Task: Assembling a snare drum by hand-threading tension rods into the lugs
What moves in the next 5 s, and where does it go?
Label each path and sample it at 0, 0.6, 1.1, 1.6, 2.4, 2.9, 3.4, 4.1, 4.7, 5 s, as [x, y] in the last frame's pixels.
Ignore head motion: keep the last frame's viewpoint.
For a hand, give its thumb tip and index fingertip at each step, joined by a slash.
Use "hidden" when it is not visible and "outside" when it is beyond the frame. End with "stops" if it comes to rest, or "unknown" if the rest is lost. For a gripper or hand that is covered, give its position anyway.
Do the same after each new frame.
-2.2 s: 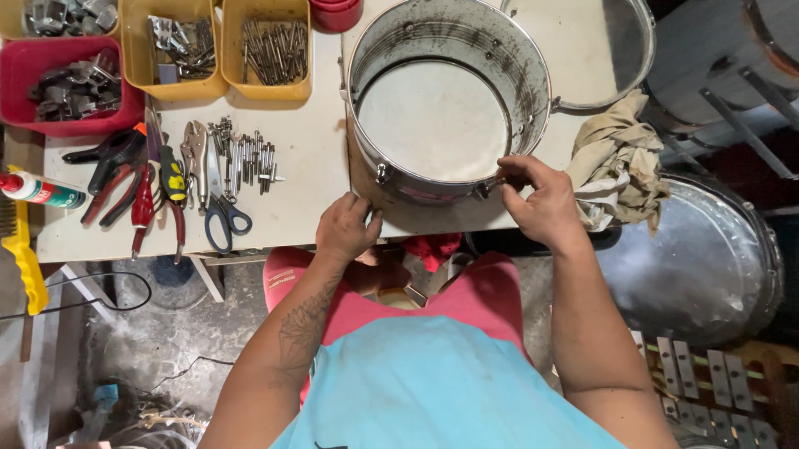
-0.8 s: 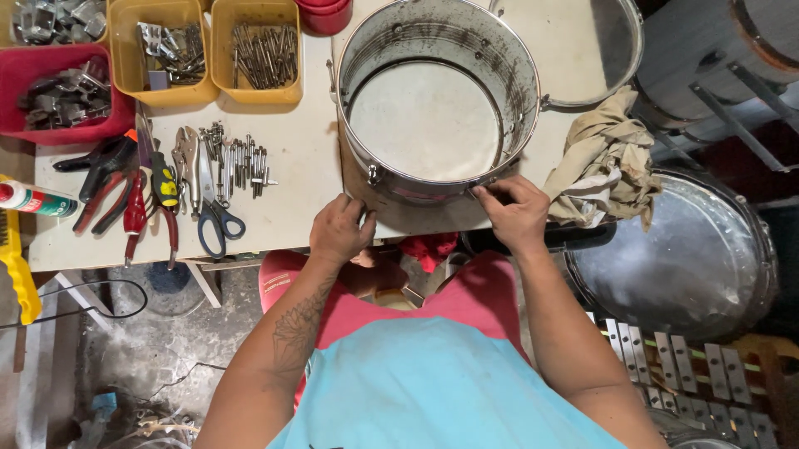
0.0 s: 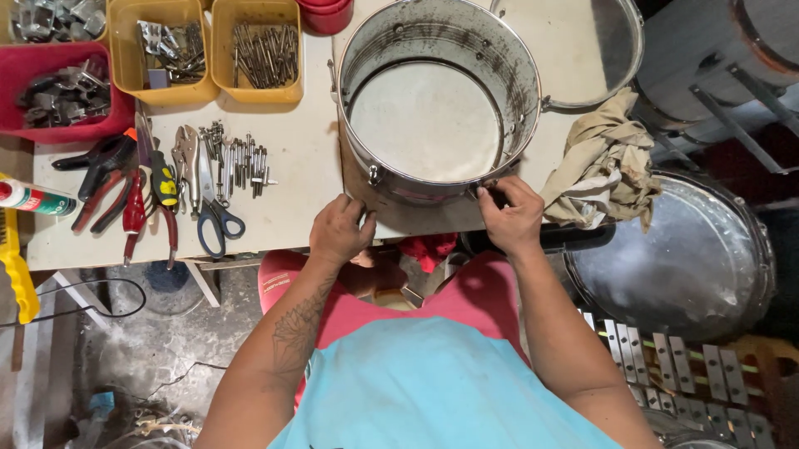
left hand: [373, 215]/[361, 211] [373, 215]/[361, 208] [371, 215]/[361, 208] [421, 208]/[418, 200] [497, 175]/[482, 173] [500, 178]/[484, 174] [501, 171]/[491, 164] [500, 186]/[495, 166] stops
right hand: [482, 187]/[484, 186] [500, 189]/[488, 178] [499, 187]/[490, 187] [495, 187]/[486, 181] [488, 183]/[492, 191] stops

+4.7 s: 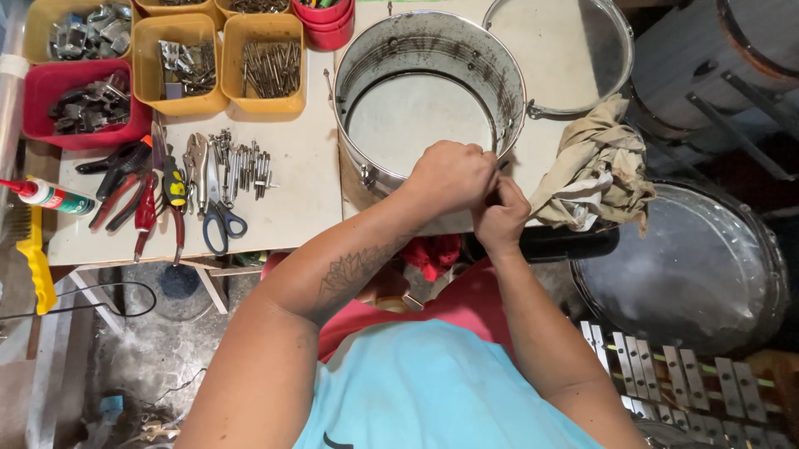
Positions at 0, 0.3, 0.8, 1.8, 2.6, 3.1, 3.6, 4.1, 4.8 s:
steel tension rod: hidden hidden hidden hidden [427, 264] [412, 240] [338, 200] [338, 199] [357, 186]
left hand: [485, 179]/[479, 167] [489, 180]/[482, 166] [490, 175]/[481, 166] [369, 172]/[360, 166] [437, 272]/[432, 262] [408, 251]/[402, 243] [343, 218]/[334, 218] [350, 194]/[346, 181] [366, 182]/[369, 175]
right hand: [477, 187]/[481, 193] [476, 188]/[479, 182] [473, 183]/[476, 193] [434, 192]/[434, 182] [435, 251]/[429, 243] [419, 243]/[419, 228] [384, 180]/[388, 169] [360, 174]/[374, 165] [370, 174]/[372, 168]

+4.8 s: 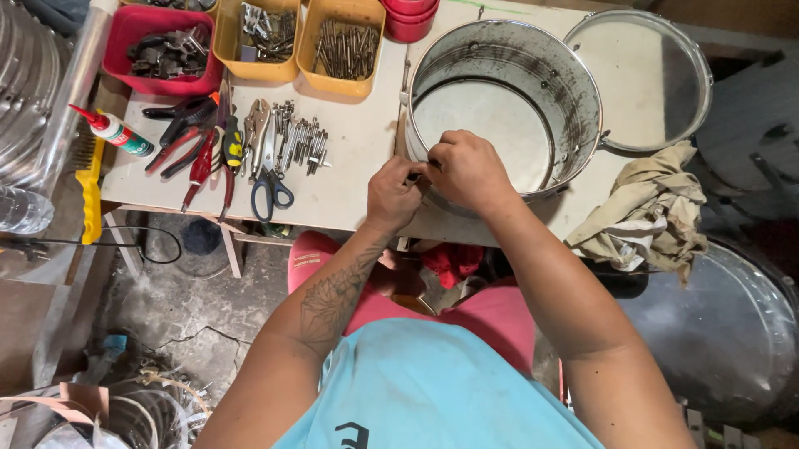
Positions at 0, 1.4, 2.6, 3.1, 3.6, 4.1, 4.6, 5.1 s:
steel tension rod: [415, 178] [409, 173] [416, 167] [411, 173] [383, 203] [386, 186] stops
left hand: [424, 176]/[430, 170] [431, 176]/[425, 179] [432, 172]/[425, 175] [430, 172]/[427, 172] [394, 178]/[385, 182] [374, 203]/[369, 208] [401, 165]/[396, 145] [437, 198]/[439, 188]
right hand: [431, 169]/[434, 164] [429, 175]/[425, 170] [428, 176]/[418, 163] [426, 164]/[423, 171] [442, 137]/[437, 120] [433, 167]/[439, 162] [520, 167]/[524, 176] [438, 183]/[452, 182]

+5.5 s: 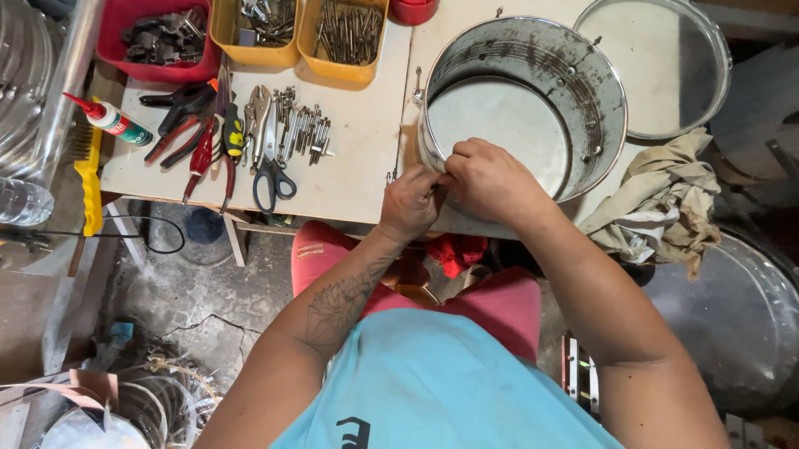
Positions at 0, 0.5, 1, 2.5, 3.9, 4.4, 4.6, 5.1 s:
long steel tension rod: [437, 188] [436, 189] [432, 190] [393, 171] [441, 190] stops
left hand: [435, 181]/[443, 182] [437, 185]/[446, 182] [444, 181]/[444, 181] [406, 166]/[400, 159] [452, 185]/[448, 187] [452, 187]/[447, 183] [452, 185]/[447, 188] [455, 190]/[448, 185]

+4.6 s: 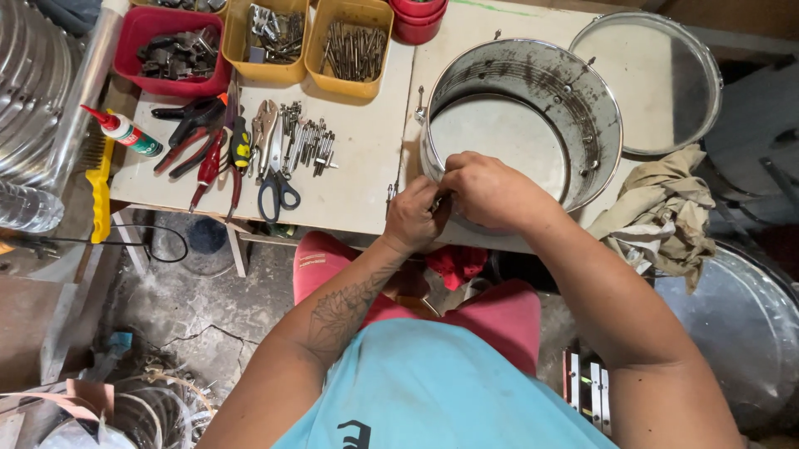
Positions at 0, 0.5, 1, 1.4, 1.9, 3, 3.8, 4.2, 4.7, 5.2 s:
long steel tension rod: [438, 202] [437, 203] [435, 206] [437, 207] [398, 177] [341, 148] [332, 150] stops
left hand: [450, 196]/[445, 200] [453, 201]/[446, 197] [450, 198]/[449, 203] [454, 202]/[448, 196] [411, 177]/[408, 168] [342, 176]/[339, 173] [347, 168]/[334, 162] [246, 119]/[251, 121] [297, 152]/[294, 154] [300, 153]/[295, 156]
right hand: [453, 205]/[451, 194] [451, 188]/[464, 191] [452, 195]/[464, 187] [458, 193]/[469, 193] [458, 207]/[454, 193] [461, 188]/[453, 178] [460, 191]/[451, 179] [398, 250]/[394, 238] [351, 205]/[349, 193] [341, 195]/[339, 185]

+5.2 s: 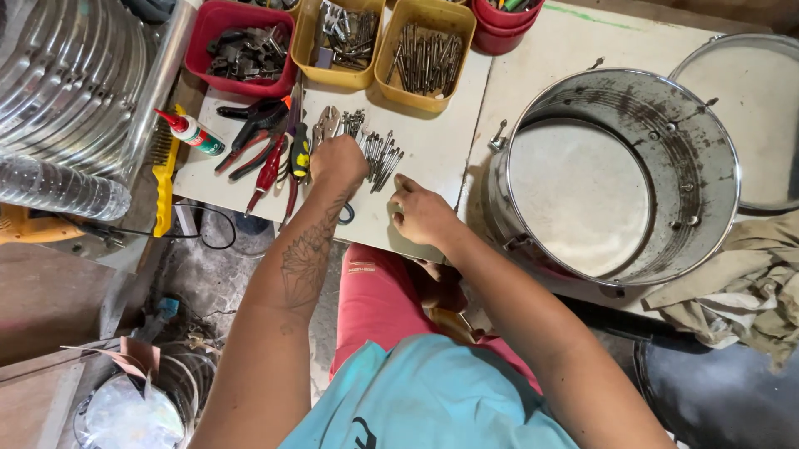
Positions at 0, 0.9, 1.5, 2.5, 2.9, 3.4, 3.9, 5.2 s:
short steel tension rod: hidden hidden [521, 237] [523, 238] [524, 239] [521, 234] [518, 228] [509, 221]
left hand: [357, 167]/[351, 168] [386, 169]/[365, 162] [517, 243]/[534, 227] [531, 243]/[528, 243] [538, 214]/[538, 207] [546, 226]/[529, 210] [535, 237]/[524, 222] [521, 201]/[524, 194]
right hand: [396, 217]/[394, 203] [433, 286]/[424, 266] [549, 248]/[548, 236] [532, 248]/[540, 218] [531, 257]/[561, 199] [532, 244]/[560, 198] [517, 232]/[538, 199] [511, 235]/[553, 177]

